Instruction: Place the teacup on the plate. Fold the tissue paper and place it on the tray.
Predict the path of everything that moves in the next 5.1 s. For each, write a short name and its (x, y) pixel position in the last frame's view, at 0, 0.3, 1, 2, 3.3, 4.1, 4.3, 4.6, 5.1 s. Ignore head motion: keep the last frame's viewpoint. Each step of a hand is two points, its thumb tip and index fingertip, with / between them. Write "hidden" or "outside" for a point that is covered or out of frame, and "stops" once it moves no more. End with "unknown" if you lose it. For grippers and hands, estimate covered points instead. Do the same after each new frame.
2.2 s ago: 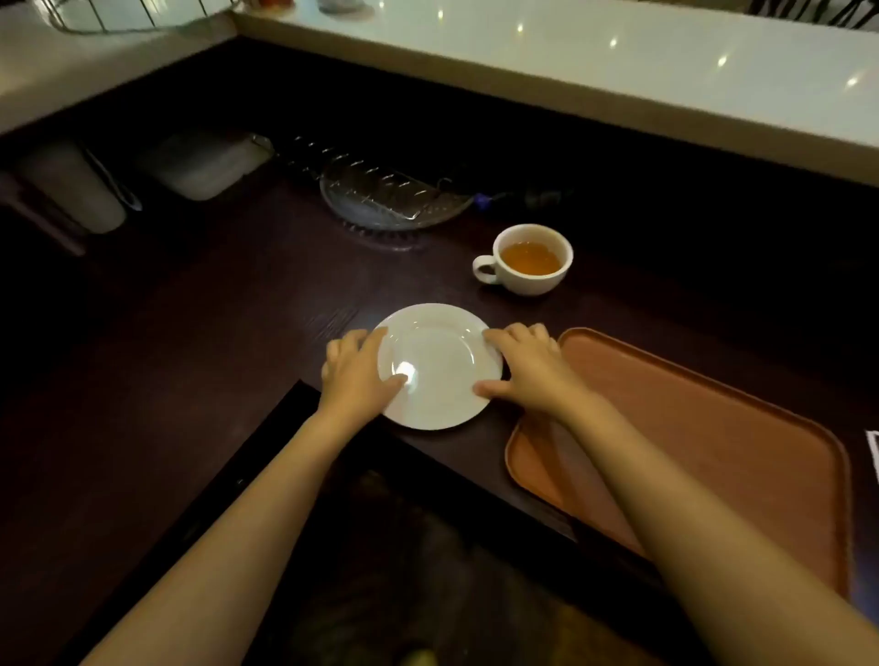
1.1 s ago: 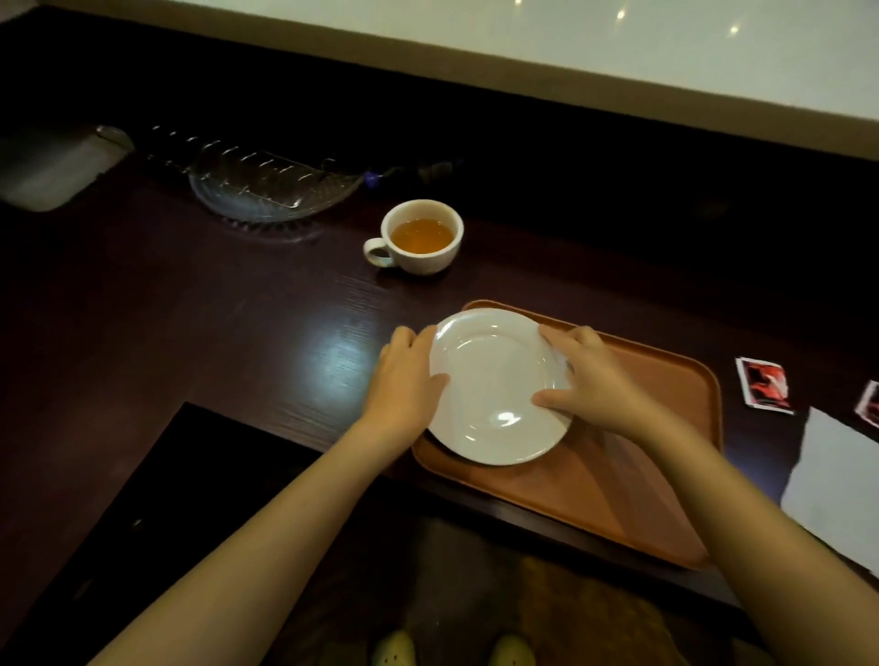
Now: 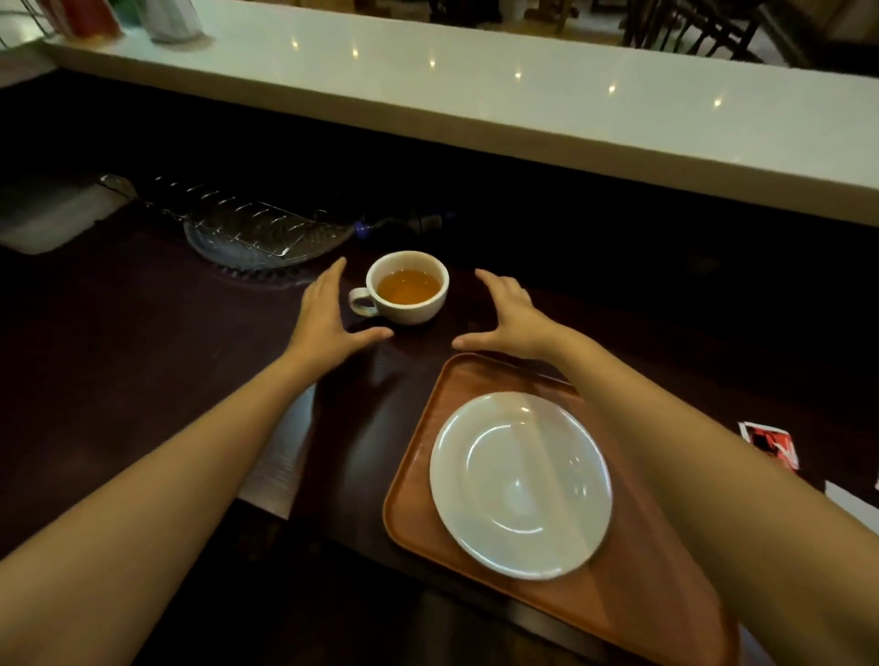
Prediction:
white teacup: (408, 287) (407, 288) (456, 304) (537, 457) (528, 451) stops
white tissue paper: (856, 505) (856, 505) (856, 505) (856, 505) (856, 505) outside outside outside outside
left hand: (388, 333)/(342, 261) (394, 326)/(373, 269) (435, 345)/(421, 285) (517, 516)/(501, 425) outside outside outside outside (874, 468)/outside
right hand: (453, 343)/(477, 268) (407, 328)/(436, 270) (456, 345)/(495, 287) (534, 524)/(583, 435) outside outside outside outside outside

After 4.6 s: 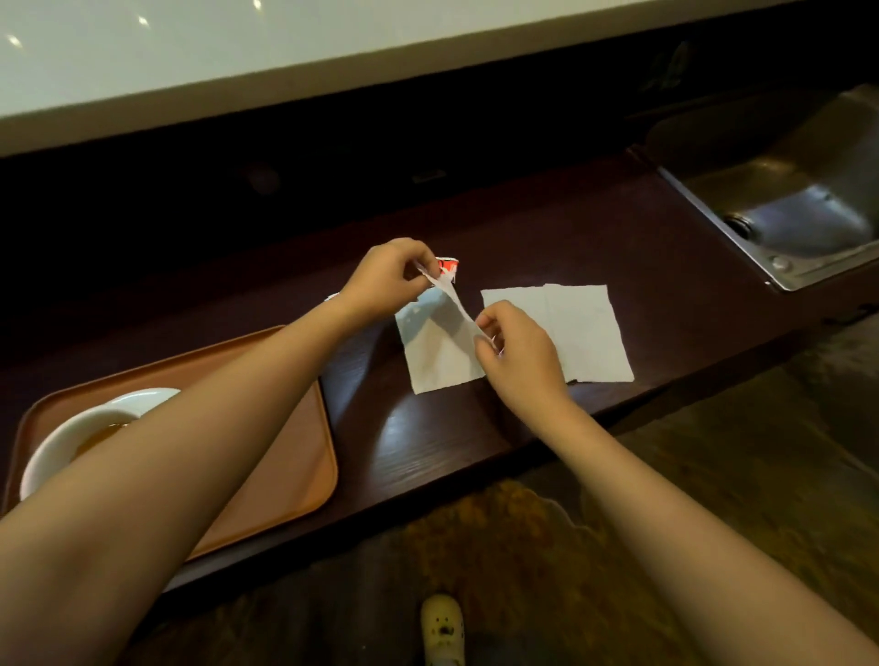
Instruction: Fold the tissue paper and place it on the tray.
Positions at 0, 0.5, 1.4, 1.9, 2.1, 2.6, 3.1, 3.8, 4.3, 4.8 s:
white tissue paper: (442, 336) (432, 336) (415, 293) (322, 342) (294, 383) (280, 399) (274, 391) stops
left hand: (422, 278)/(435, 275) (391, 283)/(410, 282) (401, 286)/(400, 280) (283, 347)/(290, 365) (253, 400)/(266, 401) (246, 451)/(222, 416) (250, 439)/(236, 409) (485, 329)/(486, 303) (538, 353)/(536, 332) (536, 348)/(538, 321)
right hand: (477, 337)/(477, 330) (453, 340)/(460, 335) (426, 256)/(428, 222) (315, 285)/(329, 291) (274, 325)/(285, 332) (260, 349)/(270, 346) (277, 339)/(276, 311) (542, 316)/(550, 285) (621, 344)/(627, 343) (601, 314)/(609, 315)

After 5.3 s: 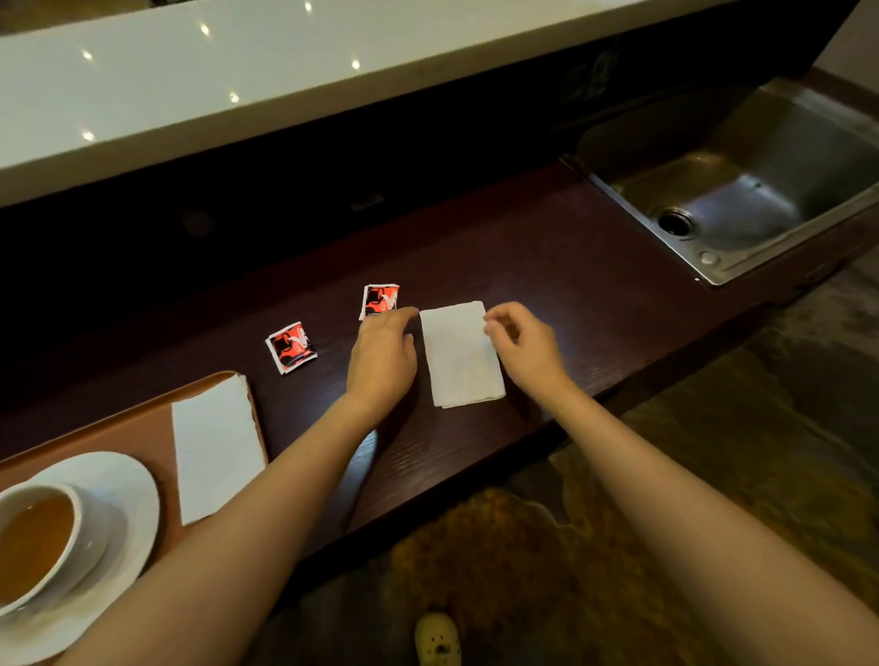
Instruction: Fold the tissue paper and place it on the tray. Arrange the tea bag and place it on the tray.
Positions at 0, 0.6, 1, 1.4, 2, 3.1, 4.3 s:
white tissue paper: (461, 354) (465, 368) (428, 313) (292, 366) (208, 452) (213, 460) (213, 460)
red and black tea bag: (379, 301) (379, 301) (379, 301) (379, 301) (379, 301) (379, 301) (296, 344)
left hand: (403, 332)/(414, 307) (459, 350)/(470, 290) (399, 301)/(404, 294) (268, 388)/(256, 362) (199, 489)/(162, 459) (377, 325)/(373, 254) (306, 366)/(284, 305)
right hand: (489, 322)/(484, 320) (478, 347)/(477, 343) (447, 282)/(448, 275) (306, 322)/(315, 325) (211, 404)/(213, 396) (373, 321)/(388, 274) (299, 365)/(283, 313)

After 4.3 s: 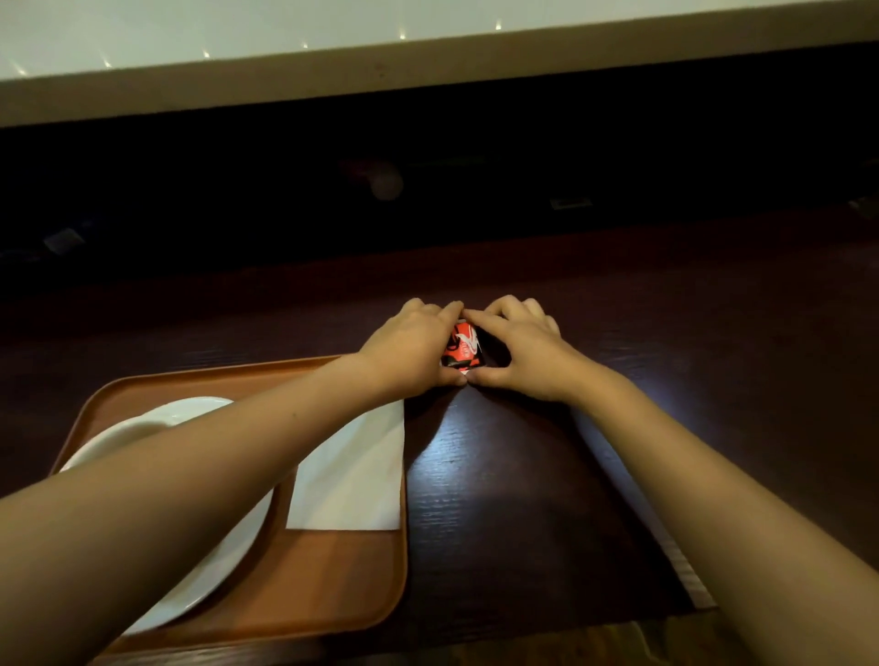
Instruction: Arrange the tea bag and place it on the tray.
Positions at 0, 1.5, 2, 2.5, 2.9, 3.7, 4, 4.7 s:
white tissue paper: (354, 470) (354, 470) (354, 470) (344, 428) (343, 423) (333, 439) stops
red and black tea bag: (461, 346) (338, 552) (337, 571) (337, 571) (337, 571) (329, 574) (336, 574) (326, 585)
red and black tea bag: (464, 368) (320, 598) hidden hidden hidden hidden hidden hidden
left hand: (468, 376)/(462, 295) (321, 540)/(317, 493) (292, 538)/(298, 486) (318, 478)/(331, 440) (326, 443)/(328, 390) (308, 549)/(308, 478) (317, 569)/(319, 500) (275, 385)/(283, 386)
right hand: (461, 373)/(458, 304) (329, 594)/(318, 518) (338, 562)/(337, 491) (357, 465)/(364, 407) (346, 457)/(345, 402) (323, 572)/(321, 490) (329, 592)/(328, 521) (398, 370)/(389, 374)

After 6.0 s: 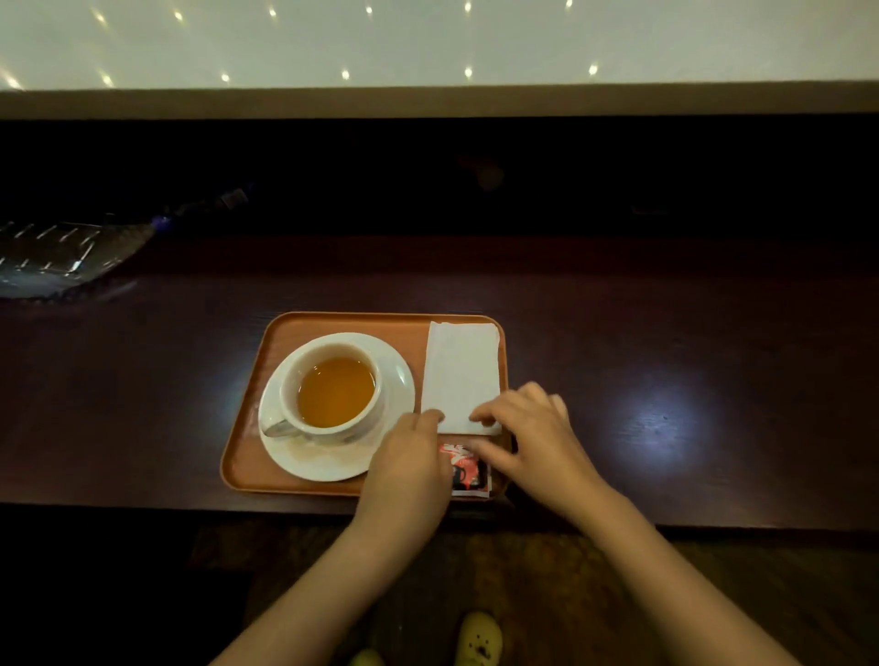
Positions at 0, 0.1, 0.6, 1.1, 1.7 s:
red and black tea bag: (466, 470) (466, 471) (461, 473) (420, 500) (420, 500)
left hand: (449, 439)/(442, 395) (459, 455)/(443, 406) (459, 469)/(443, 420) (275, 460)/(256, 402) (265, 443)/(261, 386)
right hand: (463, 438)/(464, 415) (460, 456)/(463, 427) (461, 457)/(464, 436) (400, 395)/(403, 355) (342, 430)/(371, 372)

